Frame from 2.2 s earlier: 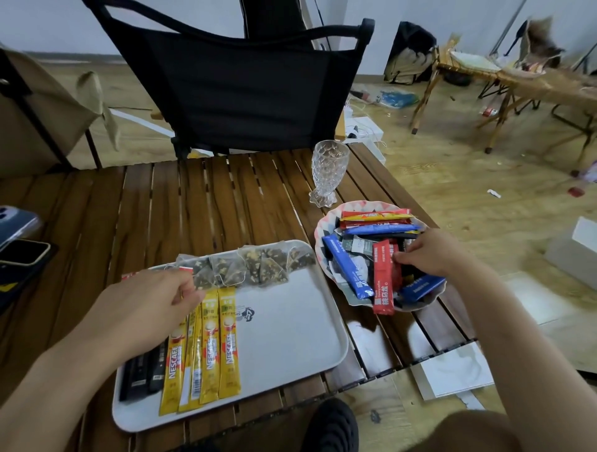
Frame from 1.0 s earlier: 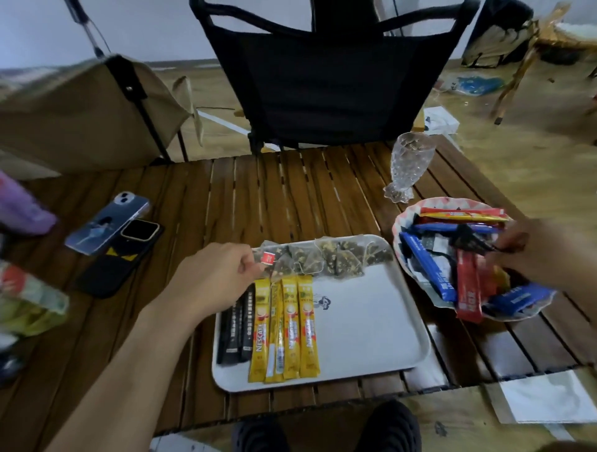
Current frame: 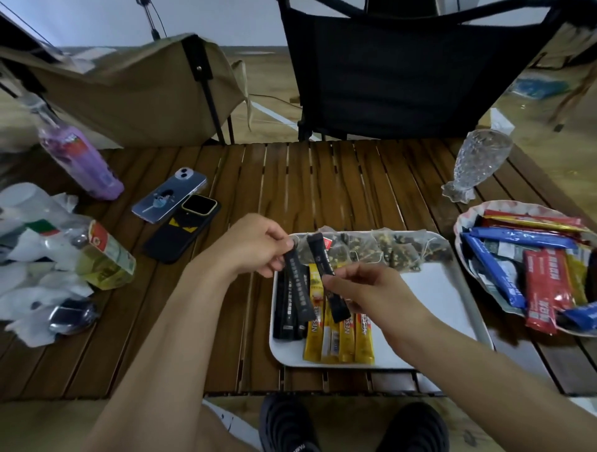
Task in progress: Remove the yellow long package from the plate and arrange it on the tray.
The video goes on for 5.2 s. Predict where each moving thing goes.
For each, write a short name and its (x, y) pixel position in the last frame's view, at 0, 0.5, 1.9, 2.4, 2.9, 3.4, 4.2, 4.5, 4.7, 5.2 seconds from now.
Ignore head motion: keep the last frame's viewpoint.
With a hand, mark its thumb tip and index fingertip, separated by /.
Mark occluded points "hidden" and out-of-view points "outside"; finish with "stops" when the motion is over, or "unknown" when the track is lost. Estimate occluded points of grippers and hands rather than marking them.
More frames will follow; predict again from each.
black stick packet: (298, 284) (288, 303) (296, 312) hidden hidden hidden hidden hidden hidden hidden
black stick packet: (328, 277) (302, 306) (301, 314) stops
yellow Nescafe stick packet: (534, 222) (534, 222) (534, 222) (518, 220) (522, 222) (403, 263) (328, 314) (323, 313) stops
left hand: (292, 243)/(296, 247) (291, 270)/(284, 273) (333, 244)/(318, 257) (358, 243)/(341, 257) (345, 239)/(330, 251) (341, 228)/(331, 242) (318, 238)/(309, 249) (318, 244)/(307, 256) (324, 243)/(313, 254) (369, 242)/(357, 256)
right hand: (324, 279)/(330, 285) (305, 305)/(315, 304) (437, 261)/(445, 265) (531, 236)/(539, 218) (542, 237)/(538, 221) (400, 259)/(393, 272) (325, 297)/(338, 315) (323, 301)/(337, 312) (333, 287)/(345, 297) (564, 251)/(557, 259)

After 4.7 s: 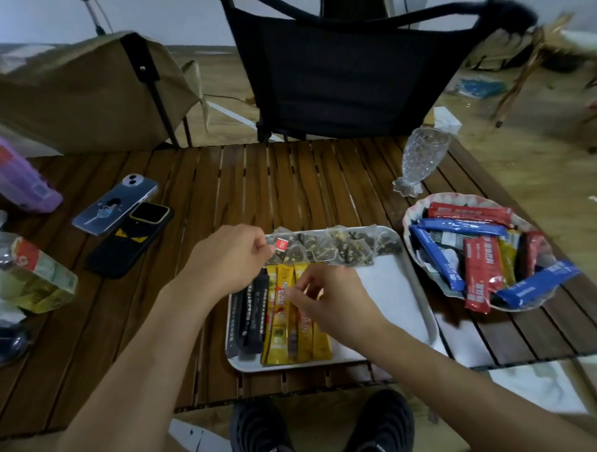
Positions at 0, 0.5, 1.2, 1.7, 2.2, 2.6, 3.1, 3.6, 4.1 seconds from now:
yellow Nescafe stick packet: (508, 261) (507, 262) (506, 262) (537, 245) (395, 242) (328, 271) (305, 313) (299, 311) (298, 311)
left hand: (277, 244)/(267, 256) (320, 240)/(309, 254) (322, 241)/(310, 254) (313, 237)/(303, 248) (298, 231)/(292, 238) (300, 220)/(303, 231) (276, 233)/(271, 239) (275, 237)/(269, 244) (318, 236)/(310, 244)
right hand: (287, 287)/(300, 296) (494, 237)/(489, 244) (501, 252)/(518, 258) (545, 239)/(547, 244) (405, 244)/(394, 248) (332, 276)/(335, 276) (304, 314)/(312, 309) (296, 309)/(309, 300) (430, 244)/(434, 254)

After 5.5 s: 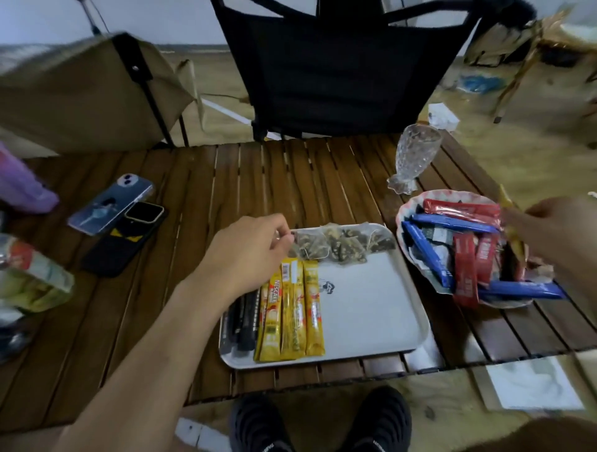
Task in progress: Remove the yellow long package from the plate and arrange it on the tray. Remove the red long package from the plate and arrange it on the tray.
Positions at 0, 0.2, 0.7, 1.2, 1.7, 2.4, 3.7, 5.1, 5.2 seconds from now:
yellow Nescafe stick packet: (511, 224) (423, 232) (328, 310) (318, 306) (307, 306) stops
black stick packet: hidden hidden (507, 255) (507, 255) (507, 255) (507, 255) (514, 201) (243, 301) (240, 299)
red long packet: (522, 250) (522, 250) (522, 250) (522, 250) (522, 250) (522, 250) (528, 191) (325, 272) (329, 273)
left hand: (295, 233)/(292, 235) (291, 234)/(288, 235) (283, 234)/(278, 236) (279, 233)/(275, 234) (277, 234)/(274, 235) (297, 241)/(291, 248) (302, 240)/(297, 246) (250, 274)/(242, 284) (249, 278)/(240, 286)
right hand: (495, 210)/(518, 243) (415, 231)/(422, 243) (310, 304)/(330, 310) (308, 297)/(323, 291) (301, 304)/(316, 294) (357, 271)/(367, 276) (505, 208)/(507, 208) (318, 262)/(326, 276) (320, 265)/(325, 273)

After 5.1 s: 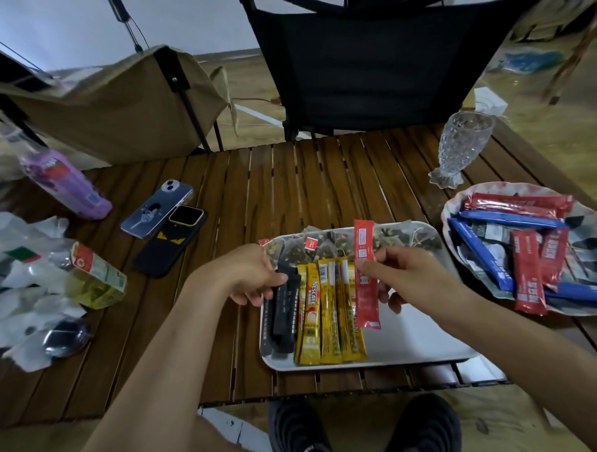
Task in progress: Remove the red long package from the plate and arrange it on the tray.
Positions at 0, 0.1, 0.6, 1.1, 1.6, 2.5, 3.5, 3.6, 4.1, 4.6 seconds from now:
black stick packet: (282, 303) (279, 301) (280, 301) (280, 302) (280, 301) (277, 318) stops
red long packet: (367, 274) (371, 275) (394, 288) (375, 310) (366, 306) stops
red long packet: (528, 271) (528, 271) (528, 271) (528, 271) (528, 271) (527, 272) (399, 299) (394, 307) (390, 310) (394, 311)
left hand: (287, 275)/(280, 285) (287, 279)/(278, 287) (284, 277)/(271, 290) (285, 272)/(270, 289) (287, 272)/(271, 288) (342, 248)/(326, 260) (334, 248)/(321, 261) stops
right hand: (358, 264)/(368, 279) (360, 266)/(366, 275) (375, 276)/(392, 274) (368, 288)/(382, 290) (368, 299)/(364, 277) (519, 249)/(549, 272) (393, 278)/(406, 292) (392, 283)/(403, 300) (383, 283)/(398, 285) (360, 297)/(352, 261)

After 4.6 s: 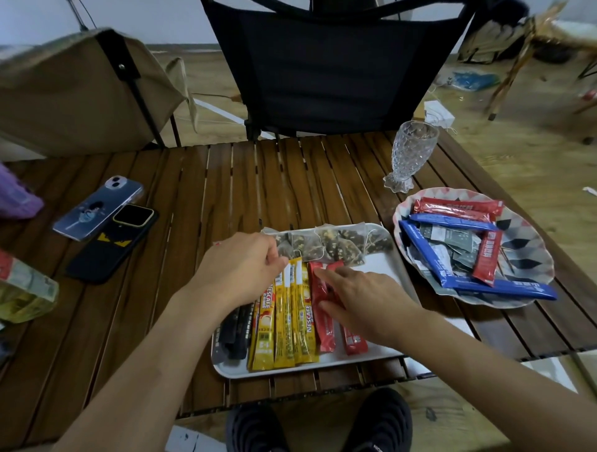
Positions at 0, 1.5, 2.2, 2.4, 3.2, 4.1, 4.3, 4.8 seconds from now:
blue long packet: (425, 252) (426, 251) (439, 246) (428, 236) (353, 299) (314, 307) stops
left hand: (289, 253)/(275, 267) (296, 261)/(281, 271) (293, 257)/(279, 270) (291, 254)/(275, 269) (274, 254)/(257, 268) (275, 255)/(259, 267) (276, 257)/(261, 268) (281, 256)/(266, 267)
right hand: (315, 298)/(308, 262) (419, 246)/(429, 249) (437, 236)/(431, 245) (422, 228)/(412, 236) (341, 279)/(342, 279) (312, 302)/(327, 301) (307, 302)/(323, 303) (315, 288)/(327, 298)

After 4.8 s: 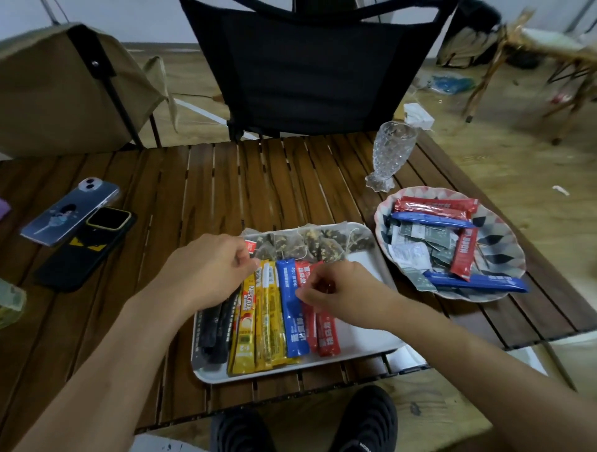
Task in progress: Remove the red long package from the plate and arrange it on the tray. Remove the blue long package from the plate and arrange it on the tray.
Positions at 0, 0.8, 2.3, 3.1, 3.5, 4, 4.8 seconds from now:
red long packet: (464, 252) (465, 250) (328, 305) (313, 305) stops
blue long packet: (433, 220) (433, 220) (433, 220) (433, 220) (433, 220) (429, 218) (440, 187)
left hand: (263, 257)/(248, 269) (285, 260)/(269, 268) (272, 253)/(254, 267) (273, 256)/(256, 268) (279, 260)/(262, 269) (300, 261)/(283, 268) (286, 257)/(269, 267)
right hand: (298, 288)/(310, 298) (456, 245)/(472, 257) (319, 297)/(328, 287) (309, 298)/(325, 296) (350, 252)/(358, 258) (434, 223)/(432, 206) (447, 189)/(445, 192)

